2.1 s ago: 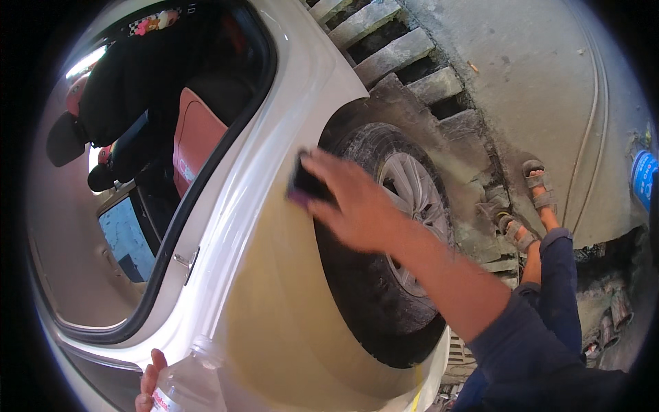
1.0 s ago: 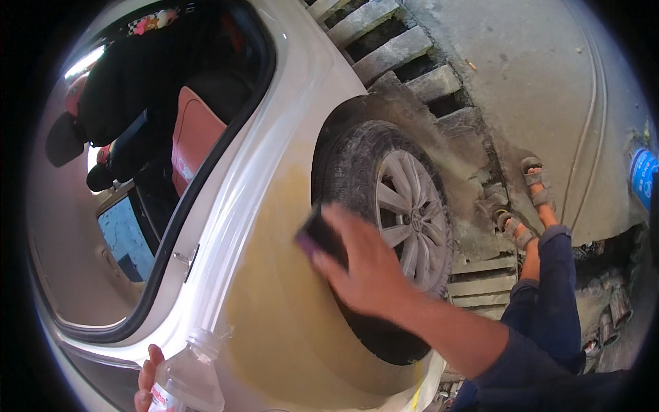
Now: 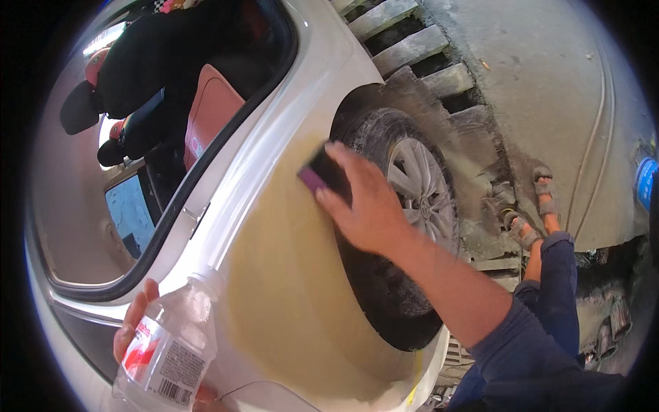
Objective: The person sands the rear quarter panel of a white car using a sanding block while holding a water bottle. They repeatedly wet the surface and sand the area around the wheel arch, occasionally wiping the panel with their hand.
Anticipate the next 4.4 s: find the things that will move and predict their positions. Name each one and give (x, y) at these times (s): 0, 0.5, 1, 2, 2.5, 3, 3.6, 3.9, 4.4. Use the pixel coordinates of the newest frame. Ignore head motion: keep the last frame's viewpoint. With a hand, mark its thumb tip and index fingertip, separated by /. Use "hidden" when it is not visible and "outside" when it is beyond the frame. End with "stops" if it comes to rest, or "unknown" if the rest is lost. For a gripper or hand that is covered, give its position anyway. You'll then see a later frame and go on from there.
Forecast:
black sanding block with purple sandpaper: (327, 178) (327, 193) (325, 226) (343, 292) (331, 268) (318, 205) (322, 208) (318, 171) (322, 153)
clear plastic water bottle with red and white label: (165, 360) (172, 357) (175, 356) (179, 360) (173, 365) (173, 365) (174, 357) (175, 356) (179, 350)
left hand: (185, 382)/(137, 290) (206, 386)/(143, 297) (215, 404)/(146, 304) (201, 392)/(145, 304) (210, 405)/(139, 309) (218, 396)/(140, 304) (222, 387)/(149, 293) (223, 404)/(145, 304) (226, 397)/(146, 298)
right hand: (329, 214)/(336, 167) (321, 236)/(333, 187) (323, 260)/(333, 213) (330, 301)/(341, 254) (324, 275)/(334, 223) (317, 227)/(329, 176) (322, 230)/(335, 183) (312, 194)/(329, 149) (316, 180)/(334, 142)

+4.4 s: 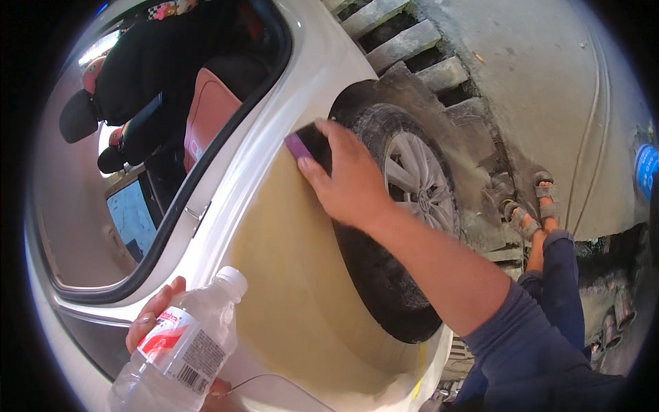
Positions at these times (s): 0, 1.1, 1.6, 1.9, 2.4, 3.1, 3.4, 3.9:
black sanding block with purple sandpaper: (314, 150) (330, 257) (315, 169) (312, 208) (327, 124) (325, 125) (315, 154) (315, 139)
left hand: (226, 399)/(144, 302) (224, 395)/(140, 312) (223, 399)/(137, 318) (227, 402)/(132, 317) (221, 400)/(136, 314) (221, 393)/(132, 316) (222, 393)/(134, 315) (225, 394)/(134, 311)
right hand: (309, 178)/(325, 139) (320, 262)/(331, 212) (311, 180)/(328, 140) (305, 211)/(318, 165) (314, 139)/(334, 109) (313, 144)/(331, 110) (307, 165)/(323, 127) (306, 159)/(323, 125)

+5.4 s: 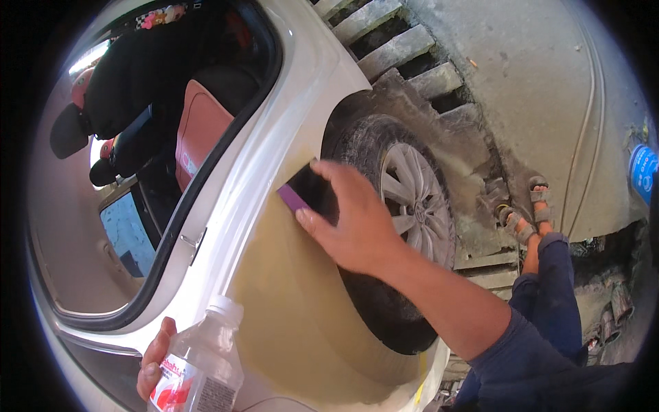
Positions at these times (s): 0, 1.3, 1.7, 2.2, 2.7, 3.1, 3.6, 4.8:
black sanding block with purple sandpaper: (311, 196) (326, 191) (330, 218) (326, 147) (331, 146) (320, 189) (327, 228) (363, 344)
clear plastic water bottle with red and white label: (195, 379) (196, 379) (197, 382) (197, 378) (198, 382) (179, 395) (179, 385) (171, 363)
left hand: outside/(142, 349) outside/(147, 342) outside/(153, 359) outside/(148, 350) outside/(147, 349) outside/(154, 335) outside/(149, 328) (213, 405)/(141, 311)
right hand: (305, 199)/(321, 154) (322, 200)/(338, 158) (322, 225)/(337, 174) (323, 180)/(328, 133) (319, 178)/(332, 140) (319, 214)/(335, 167) (325, 265)/(337, 214) (353, 348)/(359, 317)

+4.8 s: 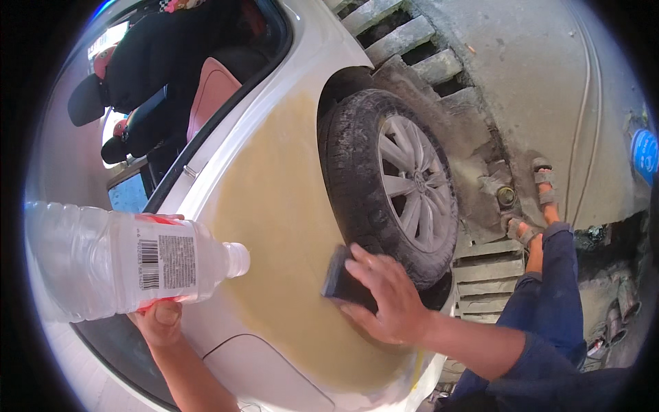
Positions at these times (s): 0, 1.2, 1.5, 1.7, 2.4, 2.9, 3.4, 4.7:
black sanding block with purple sandpaper: (350, 283) (319, 206) (313, 184) (331, 241) (315, 191) (313, 145) (318, 117) (314, 137)
left hand: (166, 311)/(128, 215) (169, 311)/(130, 213) (175, 314)/(130, 205) (176, 315)/(132, 208) (179, 315)/(139, 208) (178, 316)/(141, 210) (171, 310)/(137, 205) (172, 325)/(140, 209)
right hand: (340, 292)/(345, 246) (314, 236)/(324, 185) (311, 206)/(324, 158) (324, 258)/(334, 209) (311, 208)/(327, 161) (305, 172)/(324, 132) (311, 148)/(329, 116) (307, 162)/(325, 123)

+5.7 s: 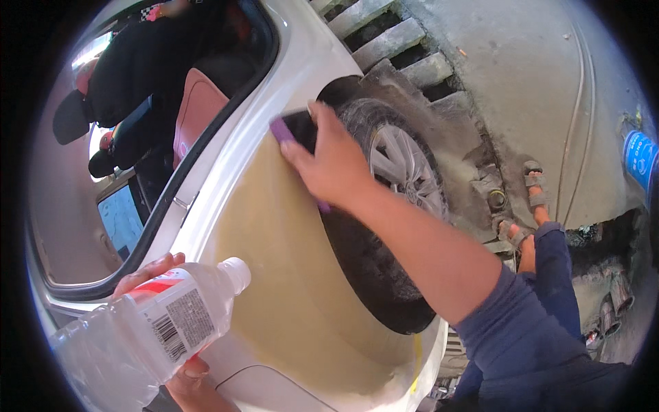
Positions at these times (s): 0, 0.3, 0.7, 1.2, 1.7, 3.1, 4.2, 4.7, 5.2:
black sanding block with purple sandpaper: (302, 139) (301, 221) (317, 263) (307, 238) (379, 187) (425, 314) (448, 339) (441, 349) (447, 350)
clear plastic water bottle with red and white label: (152, 330) (157, 333) (158, 333) (161, 341) (177, 350) (391, 350) (420, 362) (413, 370) (419, 368)
left hand: (201, 374)/(143, 263) (203, 377)/(146, 271) (199, 370)/(147, 270) (207, 383)/(142, 282) (252, 368)/(156, 283) (305, 280)/(280, 222) (319, 201)/(291, 147) (315, 254)/(283, 194) (329, 244)/(301, 189)
right hand: (287, 161)/(311, 123) (298, 227)/(313, 176) (308, 274)/(317, 219) (297, 247)/(308, 195) (371, 159)/(380, 158) (433, 286)/(371, 296) (447, 327)/(389, 319) (433, 339)/(379, 330) (439, 345)/(386, 332)

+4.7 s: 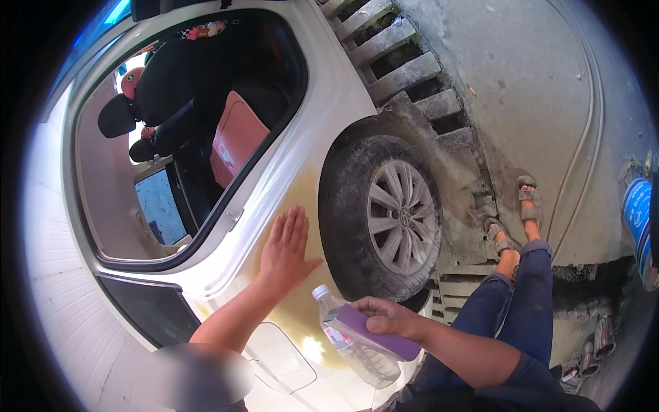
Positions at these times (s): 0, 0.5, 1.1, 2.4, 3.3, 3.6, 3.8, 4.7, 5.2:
black sanding block with purple sandpaper: (375, 333) (381, 336) (412, 350) (412, 389) outside (329, 341) (262, 274) (234, 202) (297, 312)
clear plastic water bottle with red and white label: (355, 340) (361, 341) (391, 361) (368, 402) (394, 325) (371, 250) (347, 222) hidden hidden
left hand: (320, 257)/(304, 214) (332, 251)/(318, 210) (363, 335)/(353, 303) (379, 390)/(355, 374) (373, 327)/(385, 321) (367, 265)/(414, 251) (354, 256)/(389, 236) (246, 239)/(254, 203) (310, 346)/(296, 310)
right hand: (365, 322)/(345, 312) (369, 327)/(351, 315) (405, 343)/(390, 334) (395, 389)/(399, 359) outside/(334, 359) (247, 314)/(275, 282) (191, 251)/(230, 222) (198, 203)/(221, 200) (253, 298)/(287, 295)

